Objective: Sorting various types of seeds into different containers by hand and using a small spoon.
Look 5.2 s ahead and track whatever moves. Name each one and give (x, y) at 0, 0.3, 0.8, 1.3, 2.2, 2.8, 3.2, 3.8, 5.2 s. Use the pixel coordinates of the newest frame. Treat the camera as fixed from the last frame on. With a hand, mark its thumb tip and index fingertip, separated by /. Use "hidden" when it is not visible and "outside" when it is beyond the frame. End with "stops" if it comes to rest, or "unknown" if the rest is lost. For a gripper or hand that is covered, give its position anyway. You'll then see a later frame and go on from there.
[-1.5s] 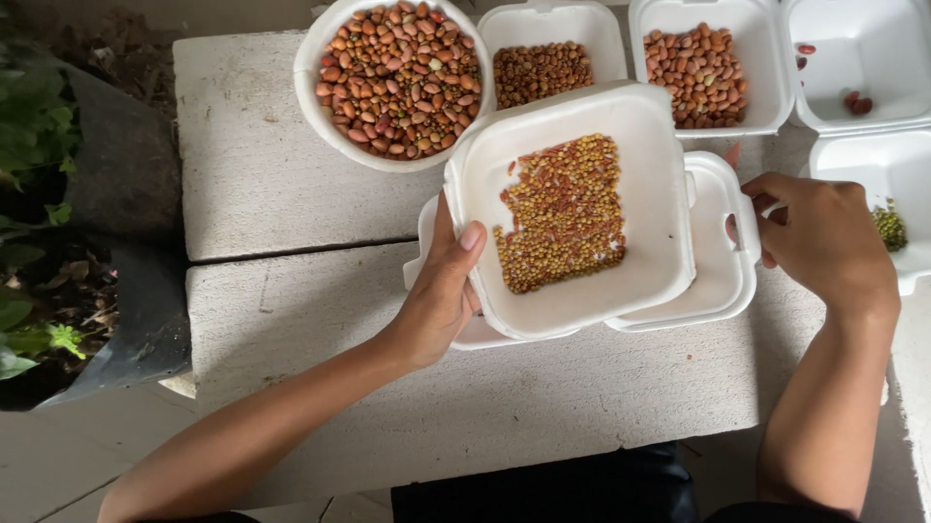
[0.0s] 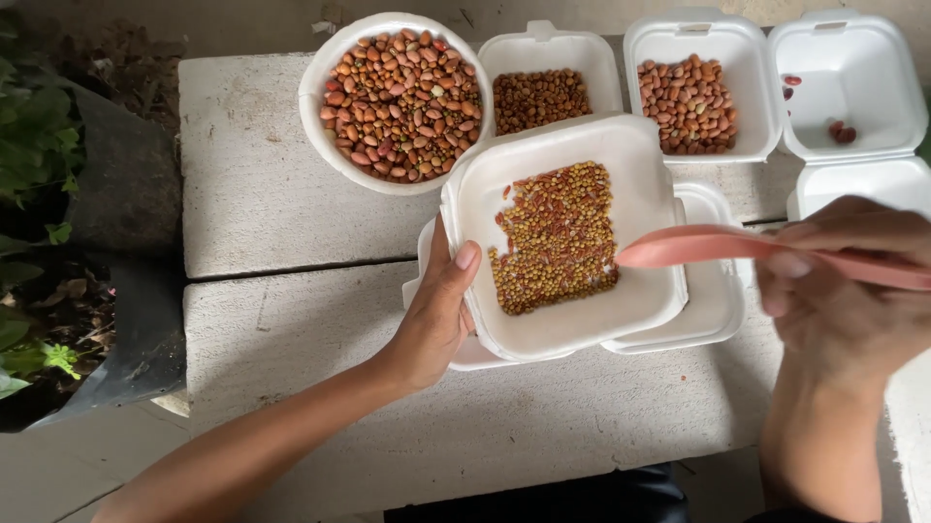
white foam tray of mixed yellow and red seeds: (563, 237) (560, 234) (562, 236) (566, 245) (570, 256) (568, 257) (566, 256) (563, 258) (562, 247)
pink plastic spoon: (764, 247) (729, 285) (707, 285) (695, 289) (707, 298) (709, 304) (696, 302) (674, 290) (691, 257)
left hand: (470, 250)/(476, 183) (468, 243)/(474, 178) (472, 242)/(483, 182) (477, 243)/(487, 181) (481, 244)/(501, 188) (478, 242)/(500, 189) (479, 239)/(501, 188) (478, 241)/(497, 183) (476, 236)/(494, 185)
right hand: (777, 247)/(787, 227) (742, 277)/(744, 268) (716, 265)/(713, 267) (703, 268)/(705, 266) (710, 286)/(714, 276) (715, 290)/(714, 288) (693, 278)/(689, 282) (672, 265)/(670, 275) (706, 227)/(703, 243)

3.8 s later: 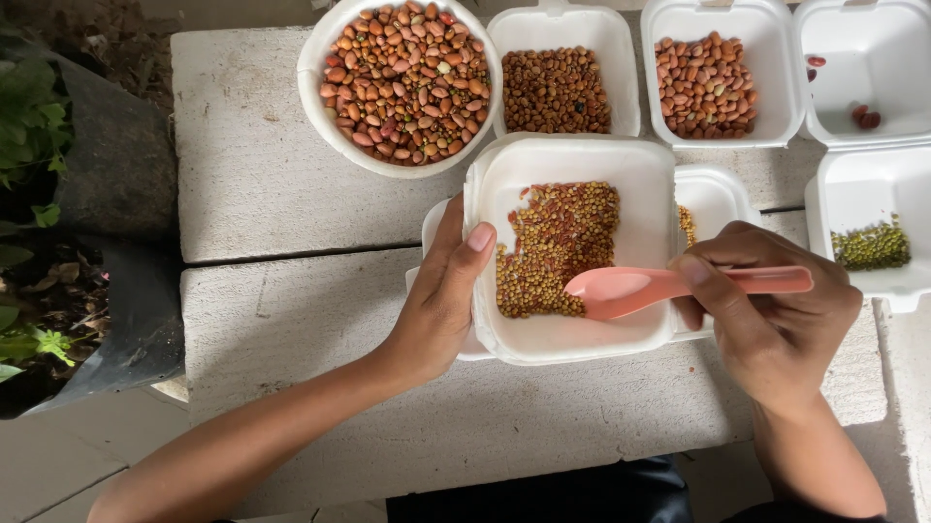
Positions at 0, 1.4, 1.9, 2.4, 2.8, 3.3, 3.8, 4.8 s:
white foam tray of mixed yellow and red seeds: (570, 248) (570, 237) (567, 236) (562, 203) (601, 173) stops
pink plastic spoon: (687, 283) (704, 249) (705, 252) (793, 235) (798, 210) (750, 216) (738, 234) (714, 253)
left hand: (483, 230)/(502, 169) (481, 225)/(499, 171) (477, 224)/(493, 163) (468, 202)/(470, 150) (531, 172)/(520, 121) (547, 169)/(499, 97) (606, 280)/(550, 144) (607, 286)/(632, 246)
right hand: (686, 257)/(683, 267) (721, 218)/(718, 235) (722, 220)/(719, 234) (818, 212)/(818, 244) (827, 190)/(827, 228) (770, 187)/(762, 211) (759, 203)/(749, 226) (726, 226)/(724, 241)

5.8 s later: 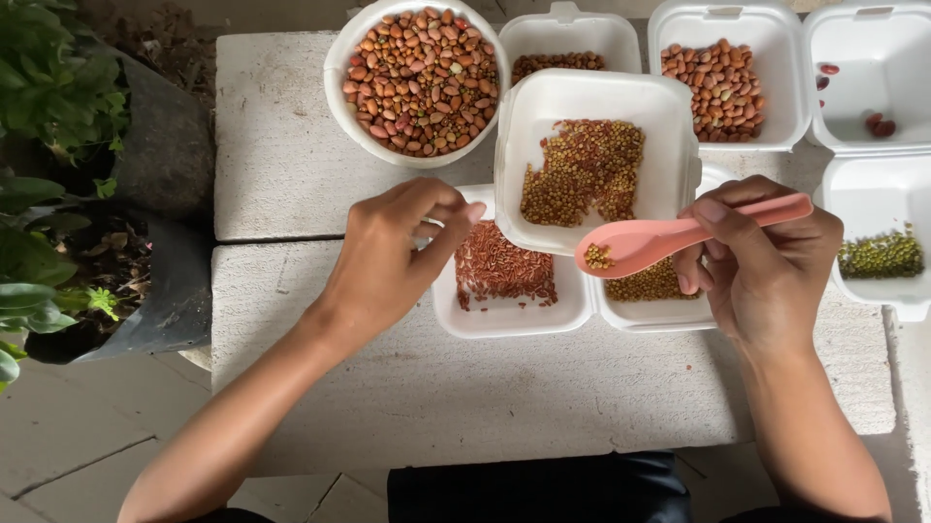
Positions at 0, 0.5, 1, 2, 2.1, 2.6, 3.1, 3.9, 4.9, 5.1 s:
white foam tray of mixed yellow and red seeds: (596, 163) (608, 156) (597, 117) (626, 186) (625, 187) (621, 186) (621, 186) (615, 181) stops
pink plastic spoon: (691, 230) (701, 228) (889, 213) (751, 226) (750, 224) (831, 164) (730, 259) (712, 252) (682, 246) (676, 245)
left hand: (474, 215)/(463, 219) (522, 197)/(521, 176) (527, 193)/(540, 171) (551, 255)/(540, 186) (550, 254)/(540, 194) (548, 254)/(537, 210) (550, 253)/(539, 208) (550, 253)/(534, 227) (554, 260)/(534, 232) (555, 259)/(534, 232)
right hand: (702, 207)/(698, 221) (713, 200)/(710, 220) outside (797, 213)/(760, 211) (800, 211)/(757, 215) (875, 197)/(845, 172) (779, 233)/(730, 250) (750, 224)/(718, 244) (715, 224)/(685, 241) (707, 227)/(680, 238)

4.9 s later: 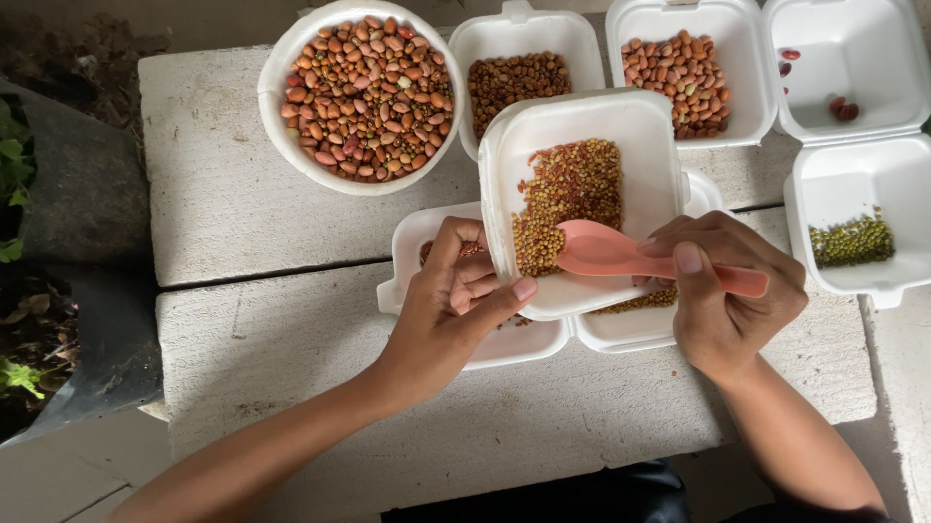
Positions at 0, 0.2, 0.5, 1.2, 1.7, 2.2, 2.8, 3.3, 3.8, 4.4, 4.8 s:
white foam tray of mixed yellow and red seeds: (582, 202) (585, 202) (588, 205) (584, 193) (569, 168) (560, 137) stops
pink plastic spoon: (659, 263) (653, 263) (637, 254) (696, 224) (697, 238) (684, 262) (680, 259) (741, 241) (748, 243) (739, 246) (734, 244)
left hand: (528, 290)/(504, 259) (529, 289)/(505, 259) (529, 291)/(505, 260) (516, 265)/(500, 242) (497, 241)/(486, 213) (482, 228)/(475, 197) (481, 238)/(466, 212) (622, 314)/(630, 268) (695, 280)/(654, 256) (674, 256)/(648, 266) (660, 278)/(640, 282)
right hand: (692, 241)/(662, 256) (683, 243)/(657, 254) (656, 240)/(638, 243) (741, 212)/(729, 218) (739, 224)/(736, 235) (736, 251)/(715, 248) (729, 249)/(710, 246) (797, 217)/(769, 236) (795, 218)/(768, 239) (783, 223)/(753, 234) (779, 223)/(745, 233)

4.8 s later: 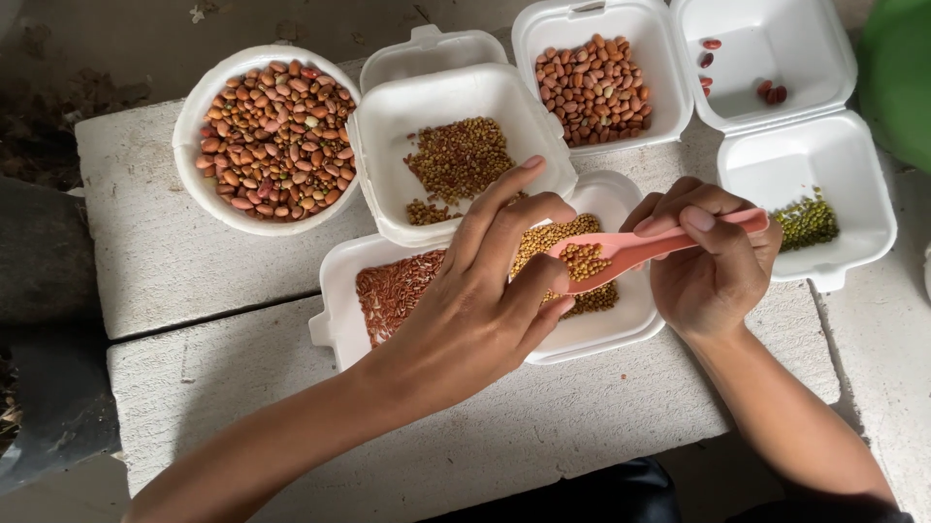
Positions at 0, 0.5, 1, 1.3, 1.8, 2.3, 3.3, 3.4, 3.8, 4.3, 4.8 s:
left hand: (572, 288)/(544, 295) (578, 288)/(567, 278) (575, 294)/(550, 289) (587, 304)/(552, 297) (579, 278)/(552, 271) (568, 264)/(541, 279) (581, 289)/(558, 269) (580, 287)/(559, 267) (591, 307)/(567, 275) (581, 293)/(559, 282) (580, 292)/(548, 287)

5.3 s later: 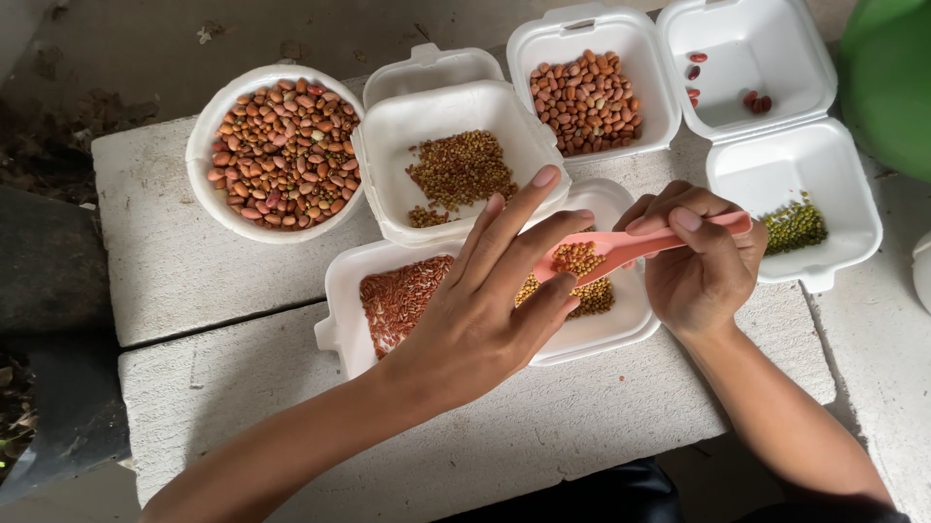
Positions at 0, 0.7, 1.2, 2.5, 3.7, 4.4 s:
left hand: (579, 289)/(569, 280) (562, 290)/(541, 297) (562, 273)/(536, 284) (582, 272)/(554, 267) (582, 277)/(555, 239) (571, 309)/(530, 294)

